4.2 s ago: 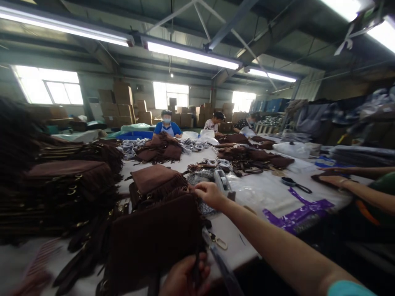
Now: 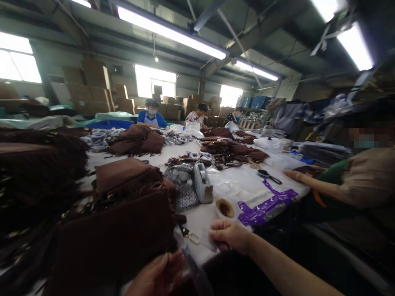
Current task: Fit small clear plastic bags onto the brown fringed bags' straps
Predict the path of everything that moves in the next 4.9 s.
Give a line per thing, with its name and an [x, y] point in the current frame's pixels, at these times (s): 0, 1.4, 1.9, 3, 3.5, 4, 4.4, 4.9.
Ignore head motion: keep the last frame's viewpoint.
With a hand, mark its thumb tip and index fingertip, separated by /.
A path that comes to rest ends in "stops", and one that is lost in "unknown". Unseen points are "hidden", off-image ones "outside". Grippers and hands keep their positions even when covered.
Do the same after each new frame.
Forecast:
small clear plastic bag: hidden [191, 286] [190, 286] outside outside outside outside outside
right hand: [209, 231]/[214, 240] [187, 254]/[188, 261] [187, 254]/[188, 259] [181, 290]/outside [177, 273]/[181, 291] [186, 270]/[189, 294] [188, 272]/[197, 295] [186, 265]/[191, 286]

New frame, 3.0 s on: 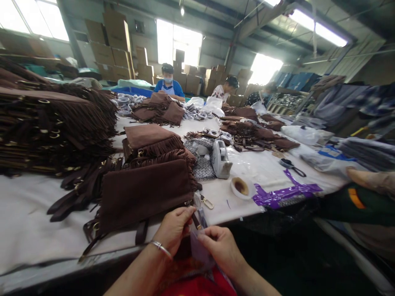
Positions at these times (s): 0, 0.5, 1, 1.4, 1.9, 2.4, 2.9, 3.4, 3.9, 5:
small clear plastic bag: [199, 245] [194, 239] [197, 246] [202, 245] [201, 242] [199, 243] [195, 237] [193, 235] [190, 235] [187, 231]
left hand: [195, 208]/[195, 216] [193, 210]/[191, 221] [197, 233]/[188, 241] [195, 215]/[198, 222] [196, 215]/[197, 218] [194, 217]/[195, 220] [191, 226]/[186, 231] [184, 223]/[179, 230] [192, 226]/[189, 231] [190, 223]/[186, 229]
right hand: [197, 235]/[197, 242] [195, 223]/[196, 236] [203, 223]/[203, 240] [204, 225]/[209, 242] [202, 219]/[205, 235] [196, 230]/[199, 236] [195, 220]/[199, 230] [197, 221]/[199, 229] [196, 219]/[192, 212] [191, 210]/[188, 214]

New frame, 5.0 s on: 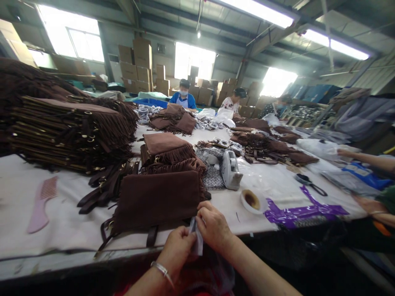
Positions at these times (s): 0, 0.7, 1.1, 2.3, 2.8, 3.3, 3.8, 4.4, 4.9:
small clear plastic bag: [196, 238] [195, 231] [195, 229] hidden hidden [196, 228] [197, 233] stops
left hand: [200, 230]/[195, 236] [198, 220]/[196, 231] [193, 224]/[196, 235] unknown

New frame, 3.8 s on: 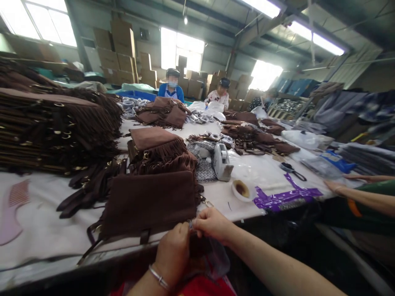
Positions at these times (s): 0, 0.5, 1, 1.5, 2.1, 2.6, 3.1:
brown fringed bag with strap: [151, 204] [151, 204] [150, 204] [151, 206] [151, 206] [151, 210] [153, 213]
small clear plastic bag: [190, 226] [191, 227] [191, 228] [189, 229] [191, 230] [193, 232] [196, 247]
left hand: [186, 235]/[190, 233] [185, 238]/[188, 235] [188, 229]/[191, 240] [191, 227]/[190, 238] [192, 227]/[191, 241] [194, 230]/[192, 243] [188, 235]/[186, 246]
right hand: [194, 224]/[198, 233] [190, 223]/[197, 228] [196, 231]/[195, 228] [194, 233]/[193, 232] [194, 231]/[194, 244] [195, 226]/[193, 236] [195, 220]/[193, 231]

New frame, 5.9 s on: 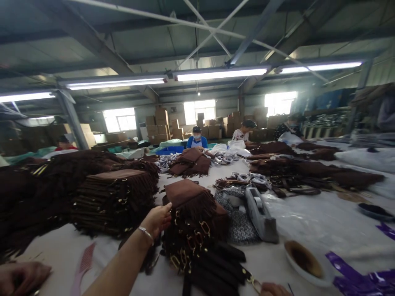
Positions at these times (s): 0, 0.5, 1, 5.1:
left hand: [174, 203]/[170, 210] [180, 192]/[180, 197] [196, 199]/[195, 198] unknown

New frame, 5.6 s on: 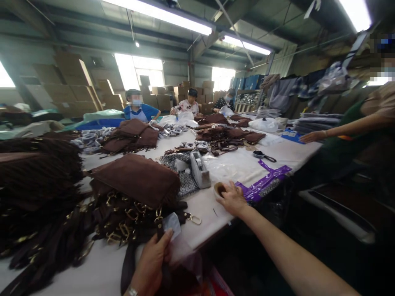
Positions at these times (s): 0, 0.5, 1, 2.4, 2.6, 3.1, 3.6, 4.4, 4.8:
brown fringed bag with strap: [139, 180] [134, 181] [130, 186] [134, 182] [133, 182] [132, 188] stops
small clear plastic bag: [176, 237] [184, 246] [187, 255] [196, 276] [192, 268] [186, 255] [177, 243] [169, 249] [164, 266]
left hand: [173, 231]/[169, 237] [179, 238]/[179, 244] [168, 254]/[171, 251] [165, 211]/[166, 211] [166, 213]/[169, 212] [157, 215]/[160, 214] [159, 213]/[160, 212] unknown
right hand: [218, 197]/[222, 196] [178, 224]/[184, 236] [185, 251]/[192, 254] [184, 257]/[195, 266] [179, 241]/[188, 252] [164, 220]/[166, 228] [160, 209]/[161, 214] [160, 225]/[165, 229] [161, 214]/[166, 220]

